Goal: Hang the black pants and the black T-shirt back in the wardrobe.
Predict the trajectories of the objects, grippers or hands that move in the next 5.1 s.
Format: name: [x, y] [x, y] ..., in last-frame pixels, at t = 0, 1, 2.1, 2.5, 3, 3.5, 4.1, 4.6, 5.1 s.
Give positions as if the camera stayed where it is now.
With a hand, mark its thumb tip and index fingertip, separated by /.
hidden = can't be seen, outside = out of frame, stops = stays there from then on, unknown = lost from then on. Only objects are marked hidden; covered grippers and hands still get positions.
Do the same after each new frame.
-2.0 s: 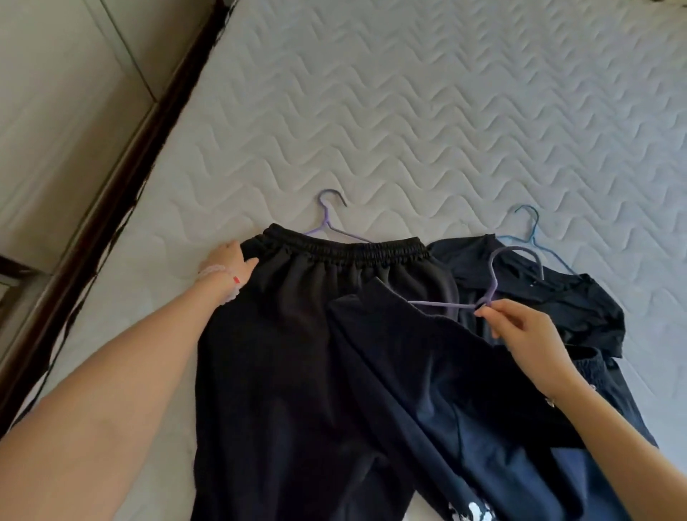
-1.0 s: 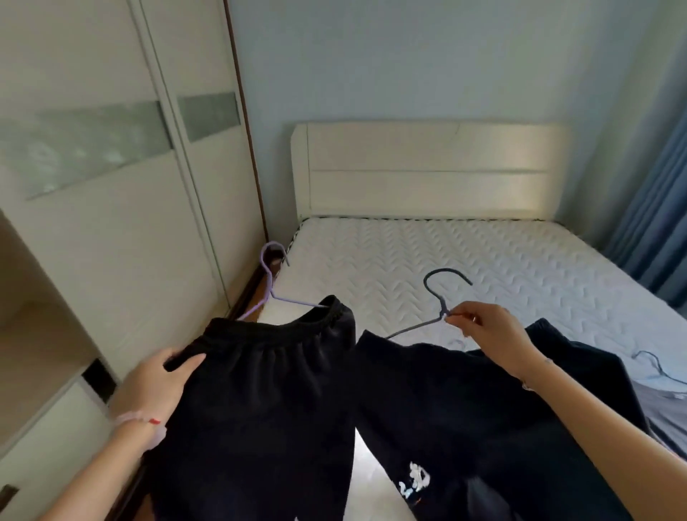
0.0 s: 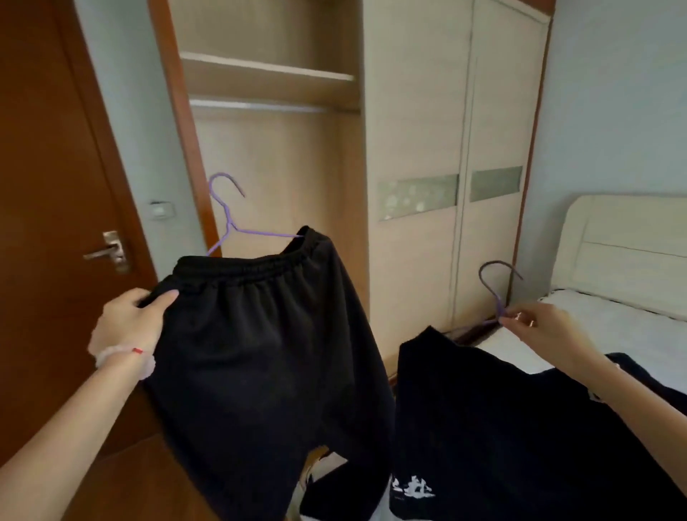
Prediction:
black pants on purple hanger: [274, 392] [177, 370] [292, 291] [286, 272] [267, 253] [210, 216] [190, 201] [192, 213] [196, 215]
navy shorts on purple hanger: [521, 446] [255, 308] [319, 243] [303, 226] [298, 207] [288, 189] [268, 172] stops
left hand: [169, 284]/[159, 308] [131, 251]/[128, 260] [263, 210]/[266, 215] [253, 197]/[254, 204] [246, 182]/[247, 188] [218, 137]/[220, 142] [209, 128]/[210, 134] [209, 139]/[209, 144] [212, 140]/[212, 146]
right hand: [497, 317]/[497, 321] [290, 245]/[287, 245] [342, 211]/[340, 212] [321, 194]/[320, 195] [300, 181]/[297, 179] [272, 158]/[269, 154] [253, 125]/[252, 126] [248, 126]/[248, 126] [249, 116]/[249, 116]

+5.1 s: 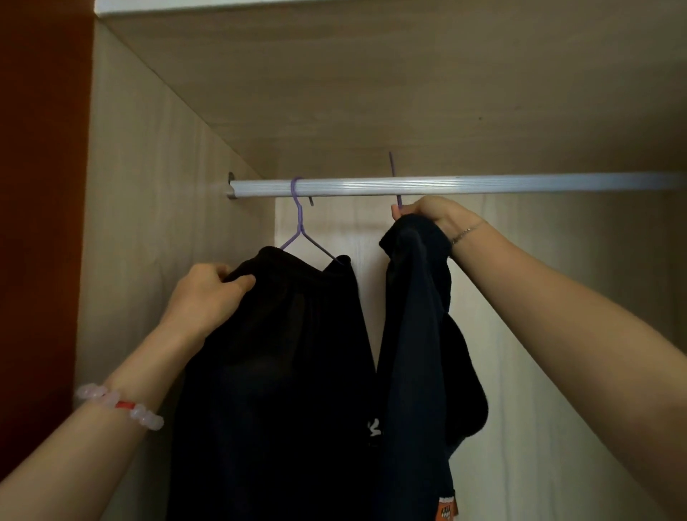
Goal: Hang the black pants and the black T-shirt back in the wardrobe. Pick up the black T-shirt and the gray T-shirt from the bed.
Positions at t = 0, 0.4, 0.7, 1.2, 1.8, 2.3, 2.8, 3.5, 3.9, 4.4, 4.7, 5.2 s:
black pants on purple hanger: [277, 408] [272, 416] [285, 422] [292, 450] [358, 404] outside outside outside hidden hidden hidden hidden
navy shorts on purple hanger: [421, 371] [424, 399] [411, 403] [401, 502] [401, 502] [401, 502] hidden hidden hidden hidden hidden hidden
left hand: [253, 272]/[251, 289] [241, 268]/[239, 277] [250, 276]/[253, 285] [281, 497]/[268, 448] outside unknown
right hand: [398, 210]/[397, 209] [399, 236]/[401, 243] [406, 243]/[405, 247] [488, 421]/[466, 419] unknown

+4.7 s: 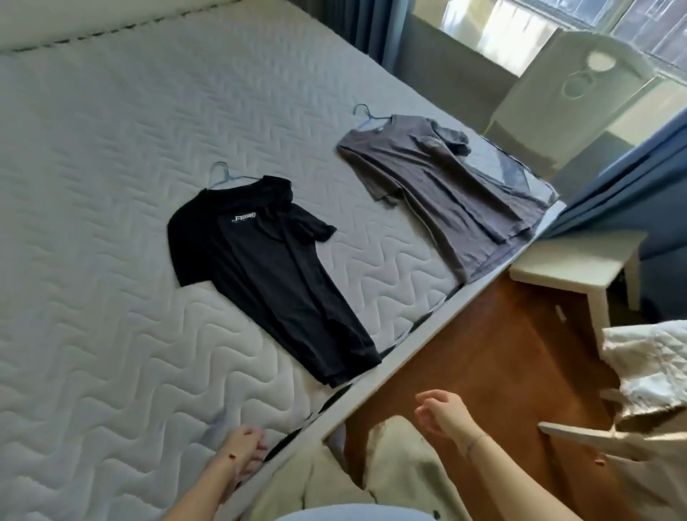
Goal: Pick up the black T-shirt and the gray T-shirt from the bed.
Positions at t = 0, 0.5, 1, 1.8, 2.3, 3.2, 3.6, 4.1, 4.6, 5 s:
gray T-shirt on blue hanger: [445, 193] [445, 193] [445, 193] [445, 193] [415, 183] [432, 176] [413, 148] [360, 171] [367, 191] [371, 193]
left hand: [254, 441]/[263, 449] [329, 308]/[337, 306] [371, 298]/[378, 296] [358, 196]/[346, 192] [354, 199]/[343, 191] [359, 196]/[347, 194] [328, 178]/[318, 175] [233, 198]/[217, 194] [201, 208]/[187, 201] [210, 206]/[203, 208]
right hand: [430, 412]/[417, 407] [464, 323]/[458, 328] [431, 215]/[424, 215] [403, 140]/[397, 137] [395, 128]/[391, 118] [409, 126]/[416, 123] [381, 102]/[382, 106] [335, 137]/[334, 144] [349, 159]/[347, 162] [348, 160]/[348, 166]

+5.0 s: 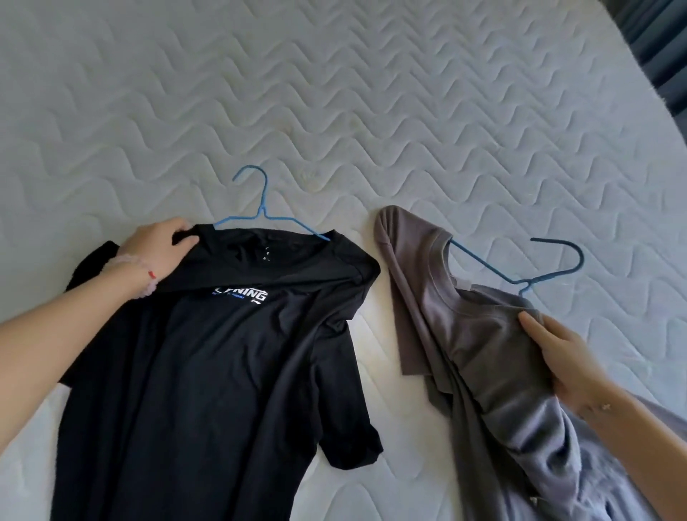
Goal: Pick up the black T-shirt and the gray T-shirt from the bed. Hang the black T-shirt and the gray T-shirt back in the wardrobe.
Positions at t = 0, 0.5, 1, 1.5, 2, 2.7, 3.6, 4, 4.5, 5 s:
black T-shirt on blue hanger: [209, 381] [197, 409] hidden hidden hidden hidden hidden hidden hidden hidden
gray T-shirt on blue hanger: [515, 414] [561, 452] hidden hidden hidden hidden hidden hidden hidden hidden
left hand: [196, 234]/[190, 228] outside unknown
right hand: [514, 315]/[504, 322] [635, 377]/[619, 348] unknown

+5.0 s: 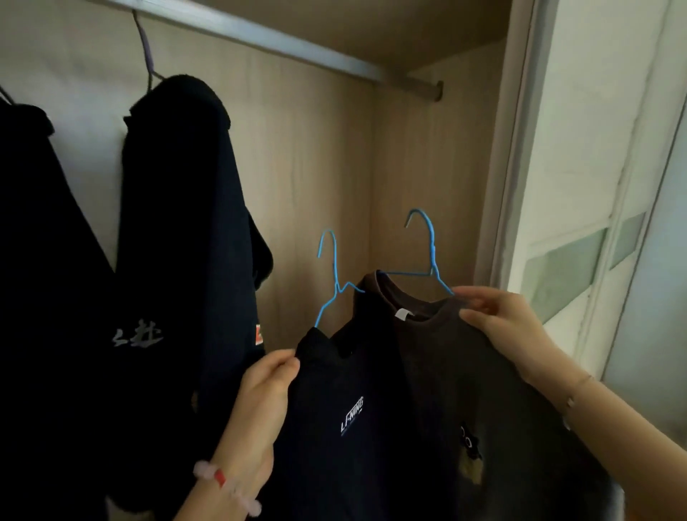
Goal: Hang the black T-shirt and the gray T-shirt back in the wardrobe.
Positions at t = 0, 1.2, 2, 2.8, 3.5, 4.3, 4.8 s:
black T-shirt on blue hanger: [333, 451] [268, 244] [244, 221] [270, 255] [267, 257] [272, 279] [272, 279]
gray T-shirt on blue hanger: [467, 435] [346, 221] [344, 231] [355, 245] [354, 248] [319, 251] [319, 251]
left hand: [299, 362]/[316, 360] [270, 135]/[282, 139] [251, 73]/[264, 78] [271, 113]/[279, 122] [298, 253]/[299, 247] [268, 300]/[275, 269] outside
right hand: [462, 315]/[448, 293] [341, 108]/[335, 98] [348, 122]/[335, 117] [359, 131]/[350, 124] [379, 173]/[374, 155] [335, 162]/[327, 128] [115, 70]/[162, 58]

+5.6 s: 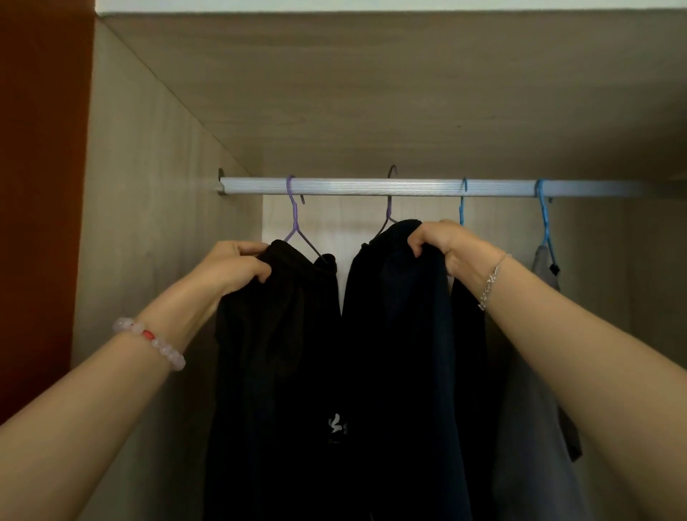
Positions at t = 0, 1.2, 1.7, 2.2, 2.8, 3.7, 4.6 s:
black pants on purple hanger: [274, 387] [352, 421] [319, 341] [297, 289] [372, 353] [375, 399] [384, 415]
navy shorts on purple hanger: [403, 376] [608, 504] hidden hidden outside outside outside
left hand: [263, 279]/[278, 251] [340, 289]/[354, 257] unknown
right hand: [419, 254]/[413, 246] [673, 394]/[584, 370] unknown

